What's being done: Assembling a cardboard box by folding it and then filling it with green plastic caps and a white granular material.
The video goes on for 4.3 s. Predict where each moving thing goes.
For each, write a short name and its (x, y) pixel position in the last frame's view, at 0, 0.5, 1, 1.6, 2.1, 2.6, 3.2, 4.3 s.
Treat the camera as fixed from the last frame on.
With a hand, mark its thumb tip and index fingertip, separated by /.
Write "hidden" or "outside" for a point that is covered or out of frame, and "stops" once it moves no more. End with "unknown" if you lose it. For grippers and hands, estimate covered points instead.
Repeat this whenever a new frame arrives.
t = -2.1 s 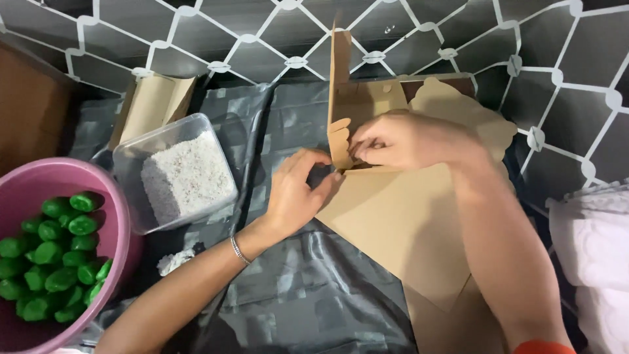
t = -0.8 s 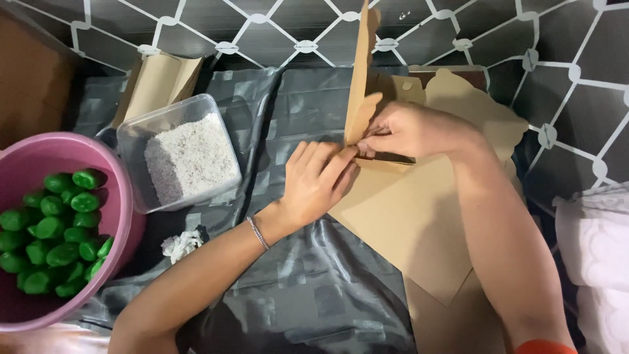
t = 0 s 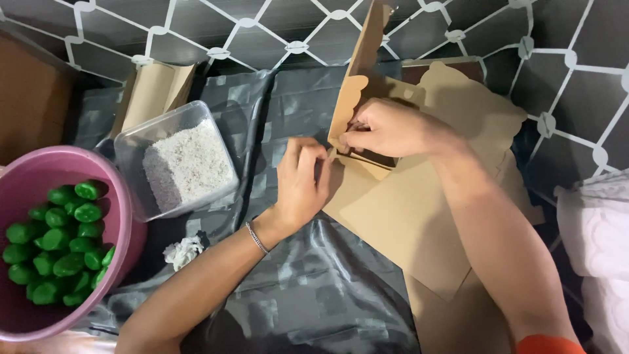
left hand: (326, 153)/(324, 159) (330, 156)/(326, 152) (333, 160)/(330, 155) (332, 157)/(331, 154) (332, 158)/(331, 154) (330, 160)/(331, 154) (333, 162)/(333, 156) (339, 163)/(338, 159)
right hand: (352, 140)/(356, 157) (354, 142)/(355, 157) (355, 146)/(358, 159) (352, 138)/(348, 151) (353, 141)/(347, 147) (354, 145)/(354, 155) (350, 148)/(356, 159) (351, 153)/(365, 163)

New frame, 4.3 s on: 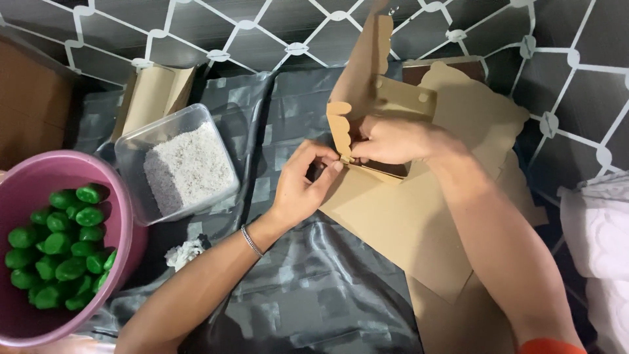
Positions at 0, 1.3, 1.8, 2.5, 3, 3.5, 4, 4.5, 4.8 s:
brown cardboard clamshell box: (375, 108) (377, 108) (381, 108) (380, 110) (372, 120) (371, 121) (374, 120) (373, 118) (370, 109)
left hand: (340, 163)/(338, 159) (337, 156)/(336, 155) (339, 158)/(336, 157) (328, 151)/(316, 129) (346, 146)/(328, 118) (353, 143)/(325, 121) (352, 136)/(332, 123) (348, 139)/(336, 122) (348, 130)/(325, 114)
right hand: (352, 153)/(366, 163) (354, 147)/(365, 157) (353, 151)/(379, 160) (375, 130)/(356, 108) (360, 111)/(354, 96) (373, 122)/(364, 114) (364, 124)/(357, 123) (377, 114)/(371, 109) (362, 116)/(360, 110)

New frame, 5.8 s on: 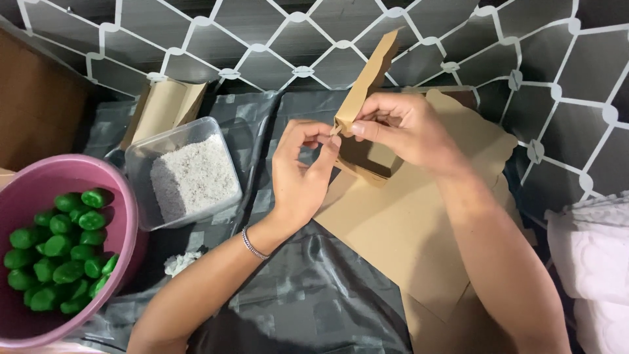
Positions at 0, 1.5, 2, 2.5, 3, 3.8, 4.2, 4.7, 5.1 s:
left hand: (337, 137)/(335, 132) (346, 142)/(346, 138) (348, 140)/(347, 132) (349, 139)/(349, 133) (351, 140)/(348, 131) (350, 139)/(342, 130) (352, 139)/(341, 127) (346, 134)/(336, 122) (342, 132)/(333, 121)
right hand: (354, 129)/(354, 129) (358, 136)/(355, 133) (361, 130)/(362, 125) (357, 132)/(352, 124) (357, 134)/(354, 126) (357, 135)/(352, 127) (350, 130)/(349, 121) (358, 135)/(351, 134) (350, 141)/(345, 142)

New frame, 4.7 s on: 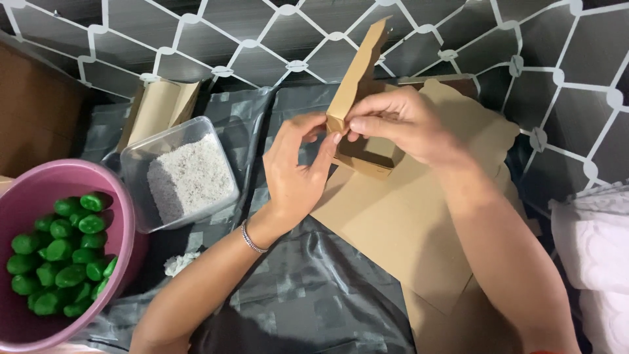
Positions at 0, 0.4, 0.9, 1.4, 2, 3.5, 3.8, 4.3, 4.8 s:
brown cardboard clamshell box: (362, 120) (357, 119) (358, 119) (335, 155) (339, 162) (295, 150) (295, 149) (301, 143) (296, 144)
left hand: (338, 128)/(327, 117) (334, 127)/(323, 116) (316, 129)/(310, 102) (288, 120)/(302, 85) (325, 120)/(325, 97) (333, 134)/(333, 125) (312, 128)/(314, 121) (316, 118)/(314, 110) (327, 124)/(325, 115)
right hand: (351, 130)/(344, 129) (342, 136)/(338, 137) (385, 105)/(371, 92) (380, 120)/(366, 107) (376, 144)/(363, 130) (333, 152)/(336, 88) (338, 144)/(341, 116) (349, 113)/(347, 106) (353, 113)/(347, 105)

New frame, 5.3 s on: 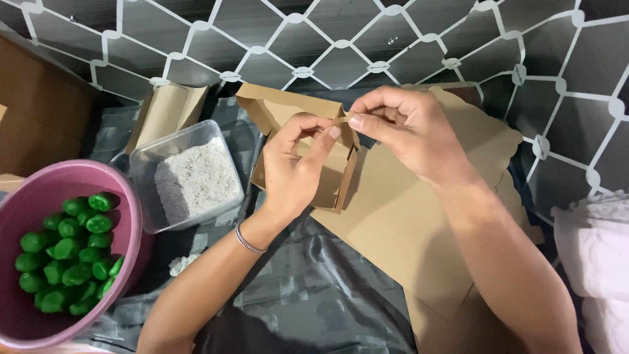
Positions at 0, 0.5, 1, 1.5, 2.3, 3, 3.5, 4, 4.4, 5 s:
brown cardboard clamshell box: (305, 149) (303, 149) (307, 148) (300, 147) (298, 146) (294, 145) (295, 136) (300, 140) (313, 139) (311, 143)
left hand: (334, 135)/(333, 128) (335, 136)/(330, 128) (334, 127)/(334, 124) (329, 124)/(336, 131) (336, 132)/(339, 135) (334, 131)/(335, 136) (330, 128)/(334, 134) (329, 134)/(341, 114) (270, 104)/(268, 82) (324, 199)/(318, 152)
right hand: (357, 126)/(353, 119) (351, 124)/(350, 119) (352, 131)/(350, 122) (352, 138)/(349, 128) (353, 140)/(351, 132) (353, 143)/(351, 134) (352, 137)/(344, 132) (343, 137)/(341, 86) (344, 129)/(340, 102) (344, 110)/(360, 83)

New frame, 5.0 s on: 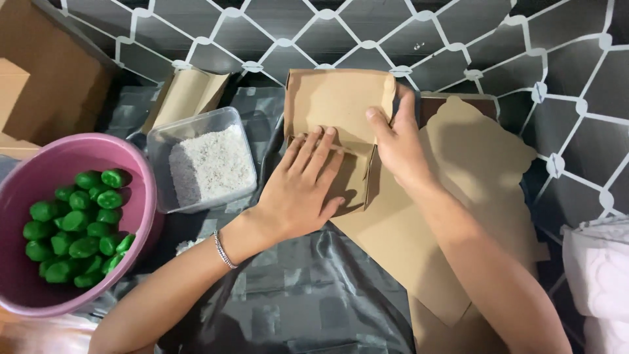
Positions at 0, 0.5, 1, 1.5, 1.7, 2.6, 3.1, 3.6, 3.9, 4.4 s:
brown cardboard clamshell box: (334, 140) (337, 150) (327, 140) (333, 186) (333, 187) (326, 189) (324, 183) (324, 182) (331, 173) (335, 167)
left hand: (342, 196)/(341, 149) (344, 209)/(332, 171) (327, 210)/(325, 174) (290, 351)/(296, 289) (300, 295)/(284, 259) (308, 191)/(304, 184) (305, 256)/(296, 199) (304, 209)/(297, 174) (302, 184)/(290, 153) (318, 249)/(306, 198)
right hand: (370, 110)/(388, 84) (362, 132)/(362, 107) (360, 137)/(360, 103) (372, 171)/(350, 138) (370, 180)/(352, 142) (342, 173)/(349, 181) (192, 189)/(167, 185) (99, 202)/(83, 204) (104, 195)/(94, 196) (75, 180)/(9, 178)

